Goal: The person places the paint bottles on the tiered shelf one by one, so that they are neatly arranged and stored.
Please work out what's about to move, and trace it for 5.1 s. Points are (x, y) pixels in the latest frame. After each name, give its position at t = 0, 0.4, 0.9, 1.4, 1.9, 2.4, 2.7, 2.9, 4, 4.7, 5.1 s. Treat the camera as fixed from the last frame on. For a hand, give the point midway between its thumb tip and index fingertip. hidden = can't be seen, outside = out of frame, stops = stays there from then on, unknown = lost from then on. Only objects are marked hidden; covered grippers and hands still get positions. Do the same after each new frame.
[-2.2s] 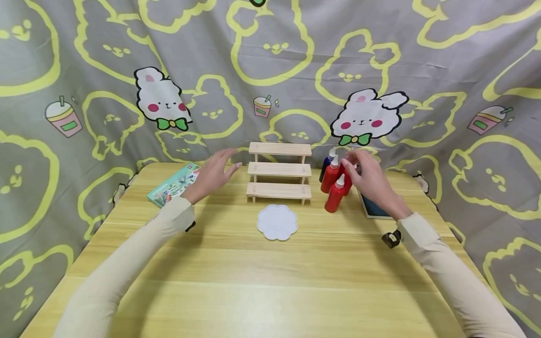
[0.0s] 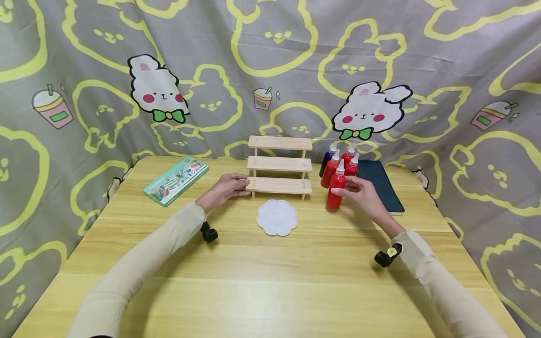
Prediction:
red paint bottle: (336, 189) (329, 174) (312, 151) (292, 136) (275, 125) (271, 126) stops
right hand: (339, 184) (331, 168) (313, 145) (291, 130) (273, 120) (268, 123) (269, 123) (268, 123) (298, 144) (342, 153) (361, 155)

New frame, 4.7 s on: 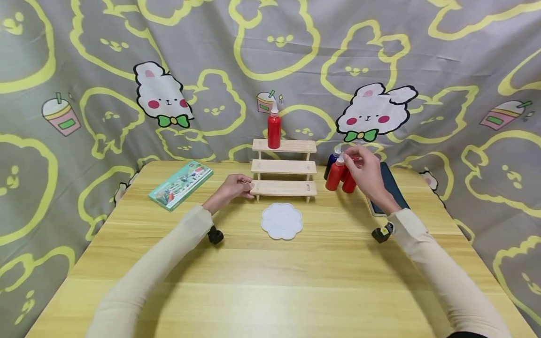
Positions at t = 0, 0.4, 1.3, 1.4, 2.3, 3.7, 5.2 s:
red paint bottle: (351, 180) (351, 180) (353, 179) (354, 179) (359, 166) (305, 130) (298, 130)
right hand: (346, 155) (365, 157) (359, 171) (359, 172) (364, 161) (308, 121) (300, 121)

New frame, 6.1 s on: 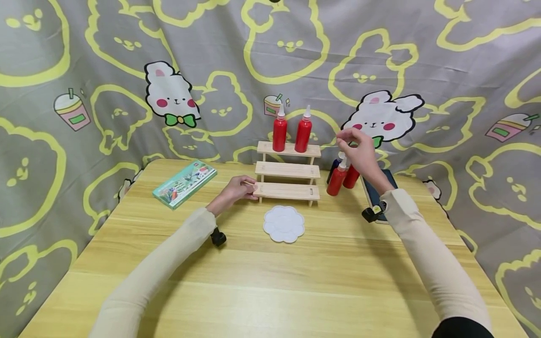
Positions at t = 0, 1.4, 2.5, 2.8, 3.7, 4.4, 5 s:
orange-red paint bottle: (336, 179) (336, 180) (336, 180) (335, 180) (334, 157) (300, 150) (283, 152)
left hand: (256, 186) (257, 186) (252, 179) (251, 165) (256, 163) stops
right hand: (338, 137) (343, 173) (338, 176) (337, 177) (337, 149) (300, 143) (282, 144)

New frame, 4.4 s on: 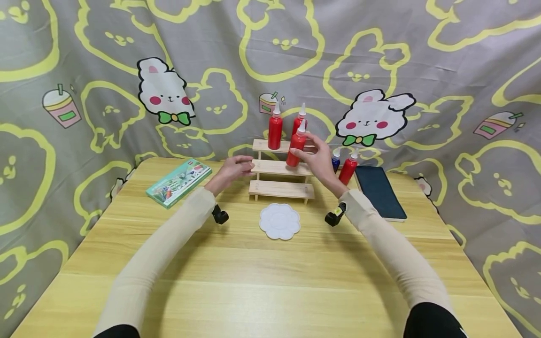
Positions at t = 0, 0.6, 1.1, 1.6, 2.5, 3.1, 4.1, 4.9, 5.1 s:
orange-red paint bottle: (296, 148) (278, 150) (275, 152) stops
right hand: (296, 141) (278, 142) (274, 145) (273, 147) (279, 151) (309, 144) (357, 149) (355, 161) (353, 164)

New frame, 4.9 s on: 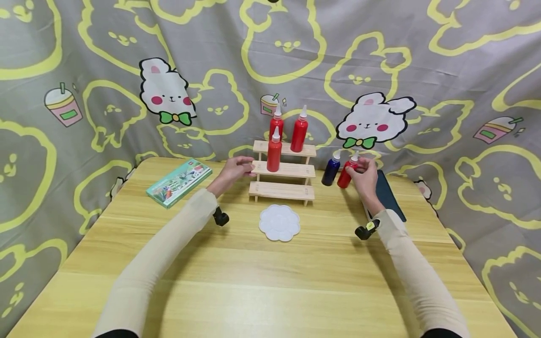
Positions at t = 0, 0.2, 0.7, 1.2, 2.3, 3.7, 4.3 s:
red paint bottle: (347, 173) (348, 172) (348, 172) (348, 172) (356, 146) (305, 156) (298, 155)
right hand: (356, 163) (354, 166) (352, 168) (352, 169) (362, 138) (306, 150) (298, 150)

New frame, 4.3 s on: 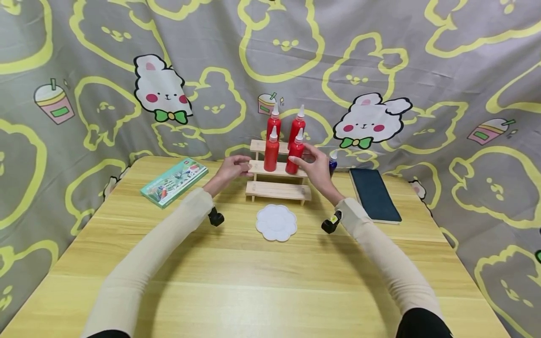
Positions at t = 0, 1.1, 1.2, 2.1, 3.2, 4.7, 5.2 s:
right hand: (295, 149) (295, 159) (295, 160) (334, 153) (333, 163) (336, 159) (327, 163)

